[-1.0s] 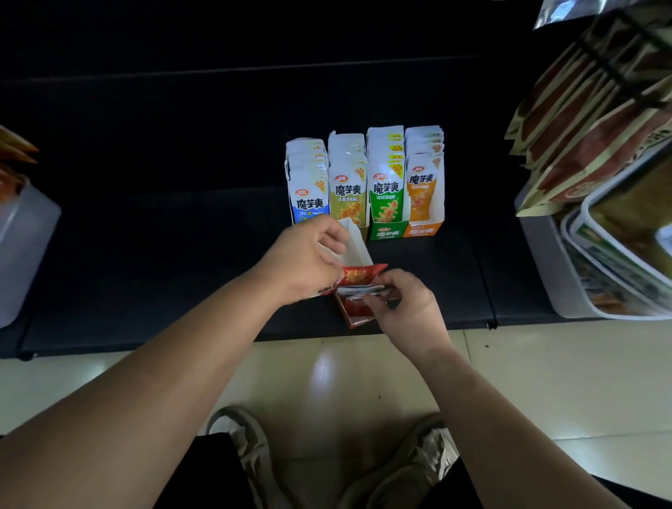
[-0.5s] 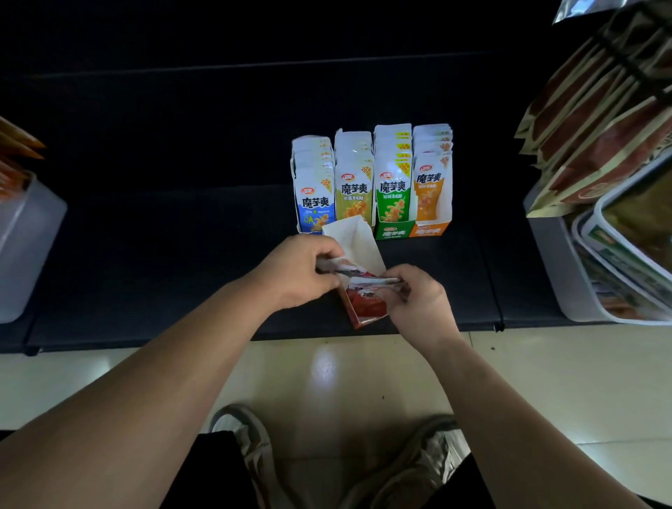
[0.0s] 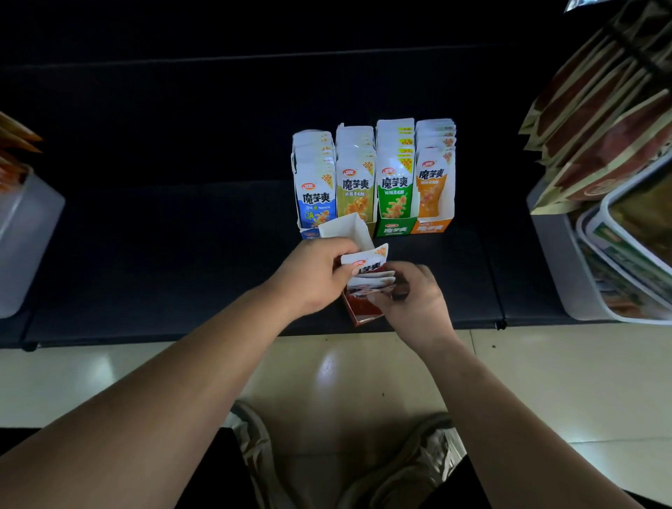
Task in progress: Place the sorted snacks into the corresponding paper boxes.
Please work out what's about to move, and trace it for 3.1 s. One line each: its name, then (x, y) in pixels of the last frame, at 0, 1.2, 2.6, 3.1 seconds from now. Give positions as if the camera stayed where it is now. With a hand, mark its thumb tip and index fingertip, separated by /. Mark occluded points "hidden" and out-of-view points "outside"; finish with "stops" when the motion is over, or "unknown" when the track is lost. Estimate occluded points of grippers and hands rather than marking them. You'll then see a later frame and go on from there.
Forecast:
red and white paper box: (355, 270) (368, 267) (493, 246) (481, 182)
bunch of red and white snack packets: (369, 288) (365, 282) (486, 252) (472, 187)
left hand: (353, 266)/(360, 263) (350, 299)/(343, 262) (439, 282)/(446, 247) (415, 230)/(413, 202)
right hand: (374, 293)/(384, 265) (371, 281)/(380, 239) (458, 290)/(497, 258) (461, 227)/(469, 227)

